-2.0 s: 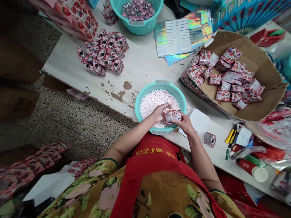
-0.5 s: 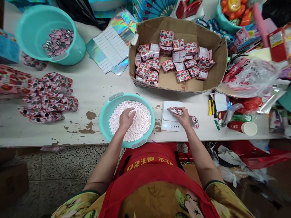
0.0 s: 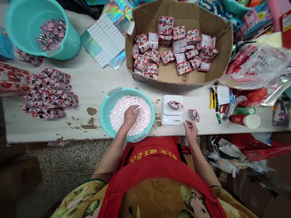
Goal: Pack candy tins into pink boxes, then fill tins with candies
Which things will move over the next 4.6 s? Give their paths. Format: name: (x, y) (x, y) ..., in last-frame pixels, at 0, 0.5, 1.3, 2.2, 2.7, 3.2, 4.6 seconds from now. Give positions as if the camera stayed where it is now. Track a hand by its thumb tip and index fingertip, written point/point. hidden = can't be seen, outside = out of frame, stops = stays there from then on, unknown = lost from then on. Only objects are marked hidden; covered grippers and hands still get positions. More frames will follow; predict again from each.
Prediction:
pink strawberry candy tin: (175, 105) (175, 105) (179, 102) (89, 100) stops
pink strawberry candy tin: (194, 115) (194, 115) (196, 115) (174, 104) stops
pink strawberry candy tin: (184, 68) (184, 68) (184, 68) (184, 68) (184, 68) hidden (137, 111)
left hand: (139, 109)/(139, 107) (139, 110)/(140, 108) (181, 106)/(182, 103) (129, 105)/(126, 101) (142, 112)/(142, 114) (137, 109)/(132, 106) (117, 94)/(123, 103)
right hand: (185, 122)/(186, 121) (185, 128)/(186, 128) (190, 117)/(200, 115) (187, 75)/(193, 70) (185, 57)/(195, 61) unknown

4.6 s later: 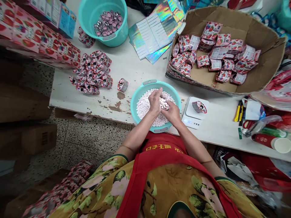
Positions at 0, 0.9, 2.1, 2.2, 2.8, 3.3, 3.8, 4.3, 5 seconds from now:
pink strawberry candy tin: (199, 107) (199, 107) (199, 107) (199, 107) (199, 107) (199, 107) (199, 107) (200, 109) (173, 111)
pink strawberry candy tin: (165, 106) (169, 105) (184, 115) (194, 119) (221, 131) (218, 130) (216, 130) (221, 122) (217, 120)
left hand: (160, 85)/(160, 95) (166, 84)/(166, 94) (161, 95)/(161, 97) (172, 99)/(170, 101) (202, 112)/(201, 108) (175, 91)/(173, 94) (191, 101)/(187, 105) (198, 111)/(202, 107) (168, 96)/(173, 102)
right hand: (161, 109)/(162, 103) (164, 109)/(165, 103) (178, 119)/(180, 112) (188, 122)/(190, 116) (217, 130)/(218, 127) (214, 128)/(217, 125) (213, 129)/(216, 127) (218, 120)/(222, 120) (176, 113)/(178, 106)

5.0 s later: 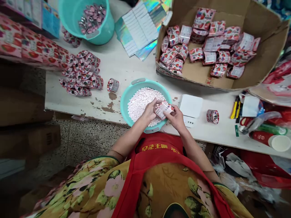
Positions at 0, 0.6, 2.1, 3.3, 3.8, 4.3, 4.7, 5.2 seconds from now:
pink strawberry candy tin: (163, 110) (179, 112) (191, 107) (191, 107) (193, 108) (109, 89) (114, 91) (113, 93)
pink strawberry candy tin: (212, 116) (212, 116) (212, 116) (212, 116) (212, 116) (201, 108) (192, 105) (192, 105)
left hand: (156, 95)/(162, 100) (161, 98)/(161, 98) (162, 99)/(161, 98) (198, 111)/(195, 107) (193, 109)/(192, 109) (114, 92)/(112, 94) (120, 92)/(118, 93) (147, 103)/(147, 103)
right hand: (164, 112)/(167, 104) (174, 117)/(180, 110) (208, 130)/(207, 129) (210, 131)/(209, 131) (211, 124)/(220, 123) (198, 108)/(204, 105) (194, 87)/(202, 81) (175, 68)/(180, 66)

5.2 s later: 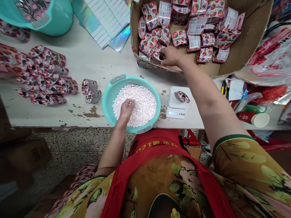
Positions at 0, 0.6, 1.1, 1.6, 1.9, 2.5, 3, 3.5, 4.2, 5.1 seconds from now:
pink strawberry candy tin: (182, 97) (182, 97) (182, 97) (182, 97) (182, 97) (182, 97) (142, 83) (91, 102) (95, 103) (94, 106)
pink strawberry candy tin: (159, 53) (210, 106) (204, 112) (204, 115) (203, 116) (199, 119) (201, 115) (187, 106) (167, 104) (152, 103)
left hand: (134, 103)/(134, 102) (138, 103)/(137, 101) (174, 99)/(175, 101) (182, 97)/(184, 99) (180, 94)/(184, 95) (174, 95)/(176, 94) (140, 91)/(139, 86) (99, 106)/(96, 103) (90, 107)/(92, 104) (137, 99)/(136, 101)
right hand: (158, 59)/(163, 56) (209, 112)/(213, 105) (203, 118)/(207, 113) (205, 120)/(207, 116) (203, 120)/(205, 116) (199, 123)/(201, 119) (202, 117)/(204, 115) (185, 109)/(190, 106) (162, 108)/(168, 101) (144, 109)/(149, 99)

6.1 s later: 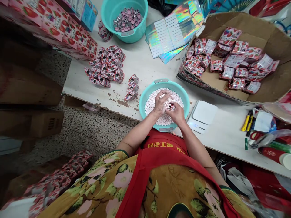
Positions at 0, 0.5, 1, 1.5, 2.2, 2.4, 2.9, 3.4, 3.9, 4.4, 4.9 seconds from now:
pink strawberry candy tin: (170, 107) (171, 107) (173, 107) (175, 108) (207, 114) stops
pink strawberry candy tin: (237, 84) (237, 84) (237, 84) (237, 84) (237, 84) (237, 84) (227, 89) (215, 97) (170, 106) stops
left hand: (171, 93)/(167, 95) (174, 91)/(169, 94) (174, 86)/(171, 94) (172, 81)/(169, 90) (172, 98)/(171, 97) (178, 104)/(174, 100) (170, 101)/(168, 102) (167, 95)/(166, 100) (171, 88)/(169, 95) (171, 85)/(169, 95) (170, 84)/(170, 95)
right hand: (166, 109)/(168, 104) (167, 109)/(168, 104) (168, 109)/(170, 104) (170, 110)/(173, 103) (204, 113)/(207, 110) (209, 111)/(215, 109) unknown

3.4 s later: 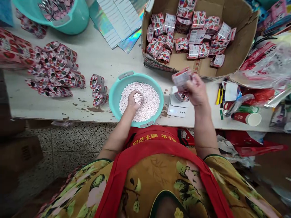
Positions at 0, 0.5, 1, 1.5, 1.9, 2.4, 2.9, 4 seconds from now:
pink strawberry candy tin: (183, 79) (145, 99) (145, 99) (145, 99) (147, 98) (149, 100) (185, 113) (196, 119)
left hand: (137, 89)/(138, 94) (131, 81)/(134, 89) (131, 78)/(134, 89) (130, 77)/(135, 89) (134, 78)/(139, 89) (139, 78)/(142, 90) (146, 104)/(146, 102) (184, 100)/(182, 99)
right hand: (185, 79)/(184, 74) (141, 105)/(140, 99) (139, 103)/(140, 98) (139, 103)/(140, 97) (142, 103)/(143, 98) (141, 105)/(142, 99) (180, 115)/(185, 109) (195, 119)/(199, 115)

